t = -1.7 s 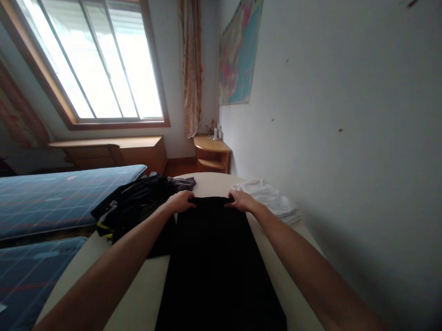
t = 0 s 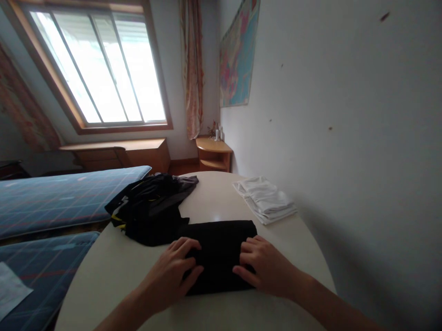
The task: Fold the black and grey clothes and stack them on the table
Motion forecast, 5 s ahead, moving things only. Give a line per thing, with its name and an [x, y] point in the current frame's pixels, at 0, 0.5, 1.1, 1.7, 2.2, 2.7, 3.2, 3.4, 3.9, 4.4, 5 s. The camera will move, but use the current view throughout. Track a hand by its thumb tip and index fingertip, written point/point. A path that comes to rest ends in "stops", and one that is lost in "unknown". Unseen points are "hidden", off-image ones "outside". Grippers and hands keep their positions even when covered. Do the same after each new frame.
plain black folded garment: [218, 256] [218, 258] [218, 258] [219, 259] [231, 254] [241, 253] [252, 223] [257, 211] [267, 196] [264, 196] [268, 194]
left hand: [199, 266]/[198, 274] [214, 243]/[213, 223] [215, 242]/[212, 224] [190, 229]/[191, 223] [196, 228]/[194, 215] [201, 245]/[200, 223] [215, 210]/[219, 193] [222, 195]/[224, 182] [243, 177]/[233, 170] [248, 213]/[243, 194] [249, 216]/[250, 197]
right hand: [235, 271]/[244, 271] [216, 262]/[216, 226] [226, 241]/[231, 224] [211, 235]/[218, 229] [226, 229]/[227, 223] [237, 226]/[236, 224] [256, 204]/[250, 200] [260, 194]/[255, 192] [270, 184]/[269, 187] [261, 181]/[264, 185] [266, 182]/[267, 183]

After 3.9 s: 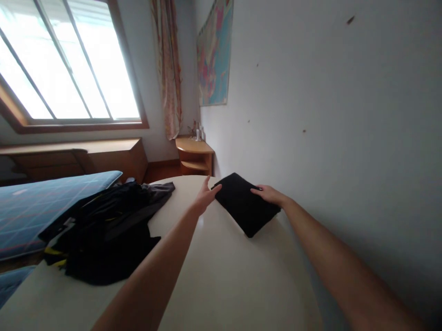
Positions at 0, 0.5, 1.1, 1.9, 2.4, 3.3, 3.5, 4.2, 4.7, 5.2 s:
black T-shirt with yellow and white print: [102, 246] [102, 246] [102, 246] [102, 246] [102, 246] [104, 245] [101, 246] [105, 244] [145, 249] [177, 239]
left hand: [221, 184]/[211, 175] [228, 223]/[222, 201] [229, 227]/[230, 204] [213, 230]/[217, 226] [123, 220]/[119, 210] [119, 215]/[118, 214] [107, 215]/[108, 212] [121, 220]/[122, 219] [188, 258]/[193, 252] [151, 251]/[148, 253]
right hand: [250, 188]/[249, 191] [240, 186]/[244, 189] [246, 187]/[247, 187] [226, 195]/[232, 185] [204, 226]/[206, 215] [205, 225]/[206, 215] [205, 225]/[206, 215] [205, 225]/[206, 215] [197, 255]/[188, 246] [224, 212]/[219, 204]

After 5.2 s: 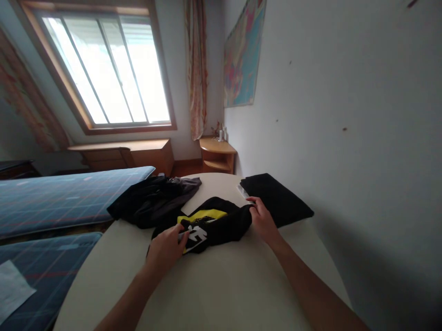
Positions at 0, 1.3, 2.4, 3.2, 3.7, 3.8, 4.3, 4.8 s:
black T-shirt with yellow and white print: [206, 225] [212, 265] [209, 278] [228, 262] [213, 270] [213, 270] [206, 259] [204, 255]
left hand: [186, 231]/[183, 233] [183, 230]/[184, 229] [208, 252]/[201, 275] [192, 229]/[192, 229] [192, 245]/[190, 214] [189, 246]/[194, 222] [179, 227]/[170, 211] [168, 225]/[170, 220]
right hand: [251, 207]/[245, 199] [247, 218]/[240, 207] [220, 257]/[215, 254] [253, 197]/[256, 199] [229, 246]/[227, 220] [234, 243]/[229, 230] [240, 213]/[236, 203] [240, 227]/[232, 225]

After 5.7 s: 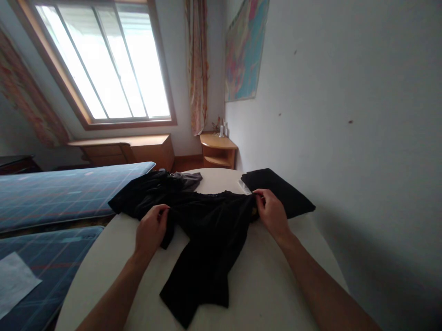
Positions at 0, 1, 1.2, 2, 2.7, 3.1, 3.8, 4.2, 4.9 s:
black T-shirt with yellow and white print: [207, 241] [195, 239] [195, 238] [203, 237] [203, 235] [203, 235] [203, 235] [206, 256] [211, 259]
left hand: [167, 211]/[169, 209] [154, 209]/[154, 203] [158, 213]/[155, 200] [153, 214]/[152, 203] [200, 257]/[200, 251] [210, 288]/[213, 270] [211, 270]/[216, 274] [212, 326]/outside [190, 269]/[195, 273]
right hand: [257, 196]/[253, 193] [253, 203]/[250, 201] [261, 203]/[254, 201] [257, 206]/[251, 210] [234, 242]/[232, 243] [236, 235]/[237, 236] [236, 233]/[234, 231] [231, 239]/[236, 240] [240, 234]/[235, 238]

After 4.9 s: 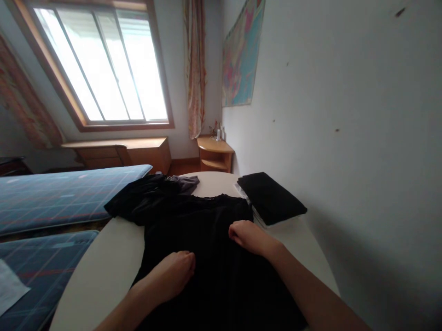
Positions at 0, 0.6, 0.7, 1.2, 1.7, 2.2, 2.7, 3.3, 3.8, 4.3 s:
black T-shirt with yellow and white print: [207, 262] [207, 263] [209, 262] [208, 256] [206, 254] [199, 246] [202, 249] [201, 248] [202, 250] [201, 252]
left hand: [187, 271]/[192, 276] outside [196, 288]/[199, 288] [173, 206]/[174, 206] [168, 198]/[173, 202] [168, 191]/[171, 191] [208, 218]/[204, 206] [206, 219]/[204, 207] [208, 219]/[214, 211] [207, 219]/[213, 215]
right hand: [235, 237]/[231, 240] [255, 312]/[253, 314] [241, 271]/[239, 272] [221, 212]/[226, 202] [229, 196]/[227, 197] [214, 194]/[218, 188] [234, 190]/[234, 190] [222, 212]/[221, 202] [238, 229]/[238, 224] [240, 220]/[237, 219]

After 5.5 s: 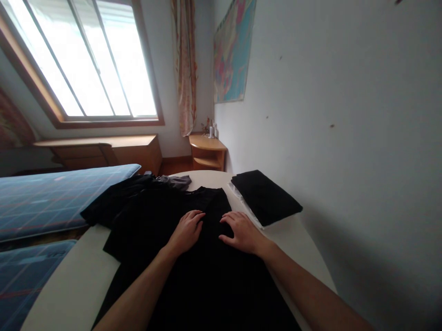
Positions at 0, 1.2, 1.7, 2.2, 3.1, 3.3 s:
left hand: [201, 222]/[206, 215] [199, 219]/[206, 212] [208, 229]/[213, 213] [217, 243]/[226, 229] [209, 224]/[212, 210] [211, 217]/[214, 205]
right hand: [221, 236]/[221, 224] [210, 203]/[213, 196] [234, 216]/[237, 218] [235, 220]/[232, 215] [224, 235]/[217, 228] [224, 235]/[219, 229]

